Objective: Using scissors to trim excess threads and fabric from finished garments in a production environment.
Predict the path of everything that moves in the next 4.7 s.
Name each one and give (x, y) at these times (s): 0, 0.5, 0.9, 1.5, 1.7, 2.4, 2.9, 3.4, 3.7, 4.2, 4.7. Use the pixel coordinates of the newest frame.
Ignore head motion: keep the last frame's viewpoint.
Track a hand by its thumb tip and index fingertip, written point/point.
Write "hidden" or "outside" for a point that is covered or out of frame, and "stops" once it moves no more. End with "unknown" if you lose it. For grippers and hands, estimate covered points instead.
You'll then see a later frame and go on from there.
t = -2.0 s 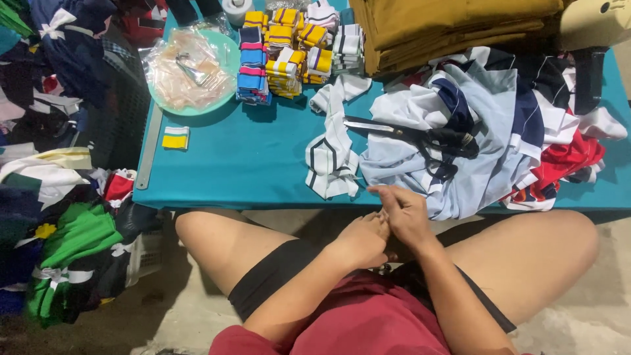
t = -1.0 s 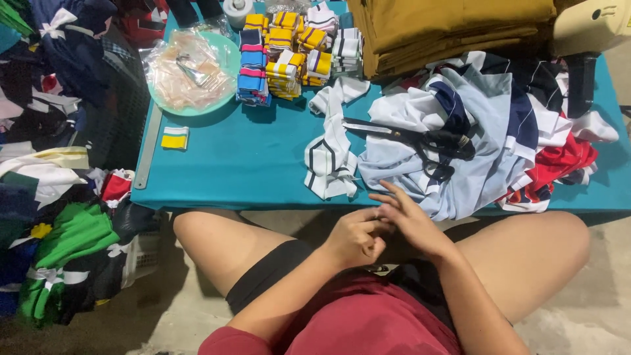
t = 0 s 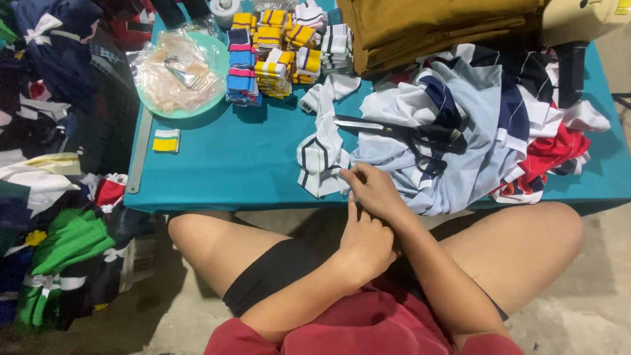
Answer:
large black tailor scissors: (399, 130) (399, 130) (399, 130) (398, 129) (394, 122) (425, 103) (374, 162) (359, 178) (366, 181) (372, 206) (343, 203)
left hand: (396, 250)/(381, 233) (407, 241)/(394, 224) (401, 247)/(389, 226) (307, 171)/(316, 167) (309, 172)/(320, 169) (312, 167)/(321, 165) (402, 223)/(403, 218) (385, 224)/(385, 220) (389, 235)/(389, 228) (341, 217)/(374, 229) (333, 166)/(352, 158)
right hand: (341, 170)/(349, 186) (334, 157)/(348, 182) (346, 136)/(349, 157) (379, 135)/(382, 123) (384, 131)/(385, 118) (413, 112)/(412, 88) (361, 164)/(364, 149) (368, 183)/(363, 193) (377, 190)/(371, 205) (387, 208)/(379, 223) (353, 219)/(360, 205)

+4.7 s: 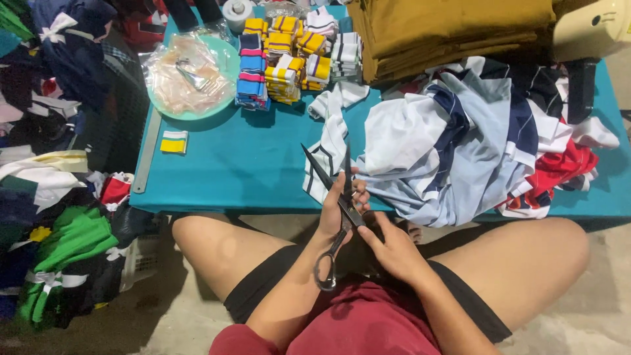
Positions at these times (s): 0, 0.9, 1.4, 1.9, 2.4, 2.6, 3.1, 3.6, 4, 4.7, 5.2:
large black tailor scissors: (348, 210) (368, 213) (412, 185) (354, 144) (395, 134) (409, 139) (498, 116) (481, 116) (481, 116) (474, 125) (452, 121)
white fabric strip with dark stripes: (329, 149) (329, 149) (331, 150) (331, 155) (340, 158) (355, 150) (397, 157) (399, 151) (404, 153) (403, 151) (396, 147)
left hand: (339, 172)/(358, 166) (393, 185)/(376, 185) (320, 173)/(306, 158) (325, 188)/(323, 182) (358, 201)/(347, 172) (385, 202)/(376, 168) (361, 152)/(356, 145) (368, 120)/(364, 104) (401, 152)/(382, 154) (403, 153)/(394, 155) (420, 152)/(398, 131)
right hand: (357, 226)/(365, 212) (352, 265)/(353, 243) (391, 229)/(410, 202) (349, 182)/(361, 159) (372, 163)/(386, 149) (392, 159)/(396, 154) (447, 145)/(475, 131) (442, 142)/(462, 131) (441, 143)/(460, 131) (437, 154)/(459, 134) (419, 157)/(442, 137)

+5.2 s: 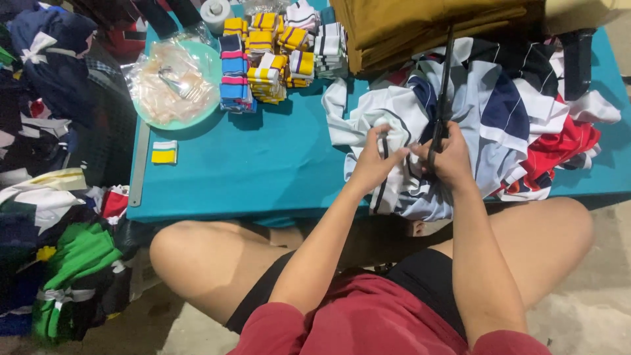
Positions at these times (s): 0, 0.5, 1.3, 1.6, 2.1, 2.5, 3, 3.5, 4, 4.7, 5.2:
large black tailor scissors: (442, 108) (442, 110) (437, 107) (437, 101) (433, 102) (434, 105) (429, 121) (374, 140) (374, 121) (374, 132) (379, 121)
white fabric strip with dark stripes: (385, 141) (380, 148) (362, 146) (361, 139) (362, 140) (361, 145) (351, 148) (344, 154) (338, 155) stops
left hand: (409, 145)/(387, 123) (404, 172)/(409, 156) (359, 171)/(372, 177) (364, 169)/(377, 175) (366, 175)/(380, 179) (360, 173)/(379, 164) (341, 160)/(355, 148) (334, 173)/(352, 165) (324, 155)/(335, 148) (336, 159)/(337, 132) (324, 162)/(338, 144)
right hand: (411, 149)/(433, 126) (410, 146)/(434, 123) (407, 143)/(429, 125) (406, 142)/(430, 124) (403, 136)/(430, 122) (405, 136)/(429, 121) (405, 171)/(426, 140) (353, 180)/(378, 150) (353, 161)/(379, 133) (355, 169)/(376, 145) (358, 162)/(389, 134)

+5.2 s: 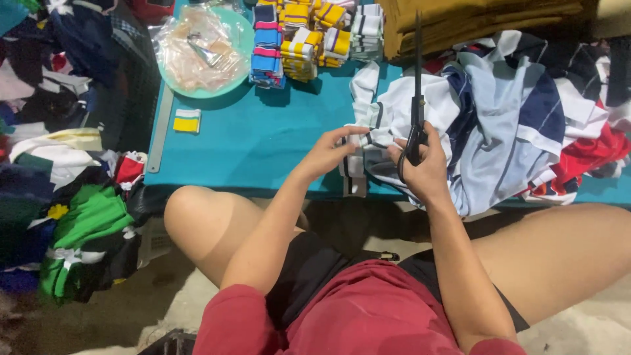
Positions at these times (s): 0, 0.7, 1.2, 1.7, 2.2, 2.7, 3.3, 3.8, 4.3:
large black tailor scissors: (417, 108) (408, 166) (383, 205) (379, 195) (380, 186) (380, 187) (380, 188) (380, 190) (377, 184)
left hand: (354, 145)/(371, 128) (357, 143)/(373, 127) (353, 130)/(355, 109) (368, 159)/(367, 111) (375, 167)/(369, 109) (376, 169)/(370, 108) (376, 169)/(370, 109) (369, 142)/(367, 110) (374, 161)/(368, 110)
right hand: (391, 148)/(424, 123) (405, 204)/(401, 178) (396, 258)/(379, 224) (390, 244)/(375, 211) (376, 243)/(373, 208) (372, 241)/(371, 209) stops

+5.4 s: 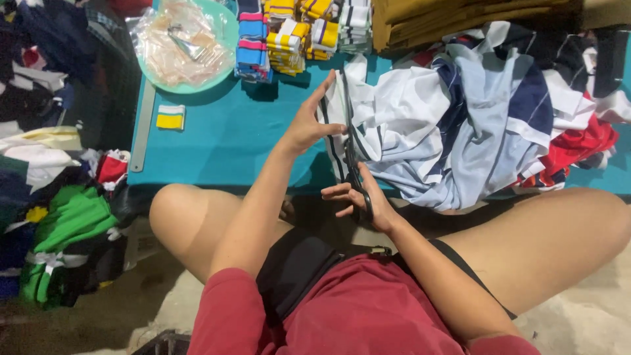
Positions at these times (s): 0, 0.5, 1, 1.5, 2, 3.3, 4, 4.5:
left hand: (351, 127)/(336, 72) (348, 123)/(339, 74) (319, 104)/(318, 110) (336, 109)/(330, 112) (344, 107)/(336, 103) (340, 113)/(337, 102) (336, 115)/(340, 113) (334, 115)/(340, 111)
right hand: (352, 190)/(352, 162) (355, 196)/(346, 167) (355, 196)/(348, 168) (350, 201)/(343, 174) (350, 203)/(344, 175) (345, 202)/(345, 177) stops

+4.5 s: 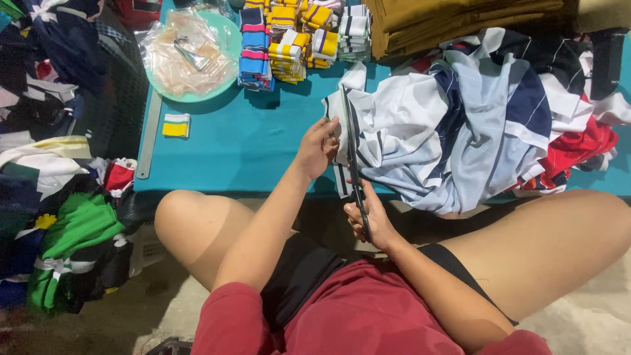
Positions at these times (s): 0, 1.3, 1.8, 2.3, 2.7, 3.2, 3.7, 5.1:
large black tailor scissors: (353, 163) (368, 169) (446, 126) (418, 150) (433, 118) (387, 114) (399, 108) (430, 107)
white fabric strip with dark stripes: (342, 126) (342, 130) (352, 130) (352, 134) (352, 136) (357, 135) (341, 134) (342, 137)
left hand: (335, 121)/(341, 117) (320, 114)/(323, 109) (334, 122)/(323, 135) (341, 137)/(340, 133) (344, 125)/(331, 121) (352, 136)/(360, 114) (327, 130)/(317, 101) (321, 126)/(329, 105)
right hand: (345, 206)/(344, 183) (371, 213)/(375, 181) (415, 171)/(443, 132) (411, 187)/(431, 159) (392, 156)/(433, 126) (368, 150)/(379, 123) (371, 145)/(403, 118) (398, 142)/(429, 108)

